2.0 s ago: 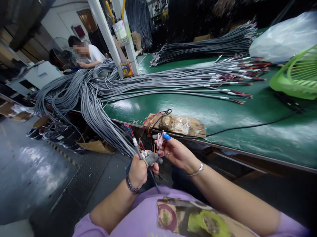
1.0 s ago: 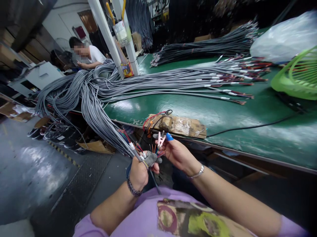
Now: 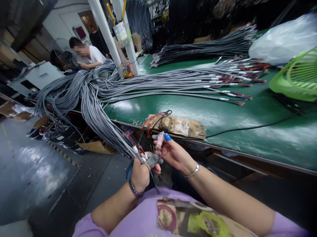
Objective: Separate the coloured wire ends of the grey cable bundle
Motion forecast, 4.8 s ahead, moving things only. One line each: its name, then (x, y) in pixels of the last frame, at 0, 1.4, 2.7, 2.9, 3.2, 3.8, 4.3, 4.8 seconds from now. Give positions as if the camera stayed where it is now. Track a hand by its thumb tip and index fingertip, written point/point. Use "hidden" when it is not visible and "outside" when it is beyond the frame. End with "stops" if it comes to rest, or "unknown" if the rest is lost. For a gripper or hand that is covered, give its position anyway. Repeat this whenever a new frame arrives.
left hand: (157, 155)/(158, 164) (159, 161)/(159, 172) (154, 158)/(157, 165) (152, 157)/(154, 165) (152, 157)/(154, 164) (158, 155)/(160, 160) (159, 155)/(161, 160) (161, 155)/(162, 160)
right hand: (163, 134)/(159, 139) (160, 155)/(160, 158) (153, 156)/(158, 159) (153, 156)/(157, 159) (156, 154)/(157, 158) (163, 135)/(160, 144) (163, 135)/(158, 138) (163, 135)/(158, 138)

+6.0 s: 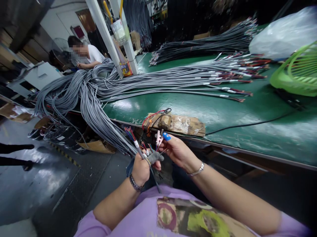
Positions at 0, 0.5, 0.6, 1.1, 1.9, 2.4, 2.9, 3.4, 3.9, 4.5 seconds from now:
left hand: (158, 153)/(161, 158) (160, 150)/(161, 156) (160, 150)/(161, 157) (159, 151)/(160, 158) (156, 157)/(158, 165) (161, 161)/(160, 171) (154, 157)/(158, 164) (159, 159)/(159, 171) (153, 156)/(157, 163) (159, 150)/(160, 156)
right hand: (163, 134)/(161, 140) (164, 130)/(158, 137) (164, 130)/(157, 136) (163, 128)/(157, 136) (164, 144)/(156, 147) (156, 155)/(158, 158) (156, 153)/(159, 157) (152, 154)/(154, 158) (157, 150)/(155, 155) (164, 130)/(159, 138)

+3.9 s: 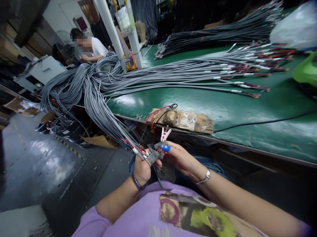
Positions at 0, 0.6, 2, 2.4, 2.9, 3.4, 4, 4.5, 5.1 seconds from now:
left hand: (157, 152)/(161, 160) (163, 146)/(165, 153) (159, 150)/(161, 158) (158, 149)/(160, 156) (159, 148)/(162, 153) (161, 148)/(162, 154) (158, 144)/(160, 148) (160, 146)/(162, 151) (163, 151)/(163, 160)
right hand: (161, 146)/(160, 151) (169, 127)/(164, 134) (163, 145)/(164, 149) (162, 148)/(165, 151) (168, 131)/(165, 141) (170, 127)/(163, 135) (170, 128)/(164, 135) (170, 125)/(162, 134) (164, 147)/(164, 151)

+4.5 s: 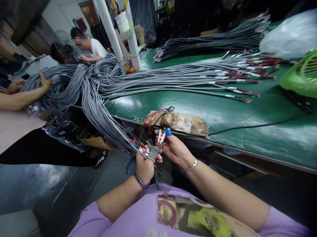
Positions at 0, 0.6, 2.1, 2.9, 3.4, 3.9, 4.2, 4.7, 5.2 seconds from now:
left hand: (157, 147)/(158, 153) (159, 153)/(160, 161) (158, 152)/(161, 156) (162, 151)/(163, 156) (159, 150)/(161, 153) stops
right hand: (167, 128)/(159, 136) (161, 149)/(161, 153) (166, 134)/(161, 140) (168, 128)/(160, 135) (166, 132)/(160, 137) (164, 131)/(161, 138) (163, 132)/(159, 135) (164, 131)/(160, 136) (164, 130)/(160, 134)

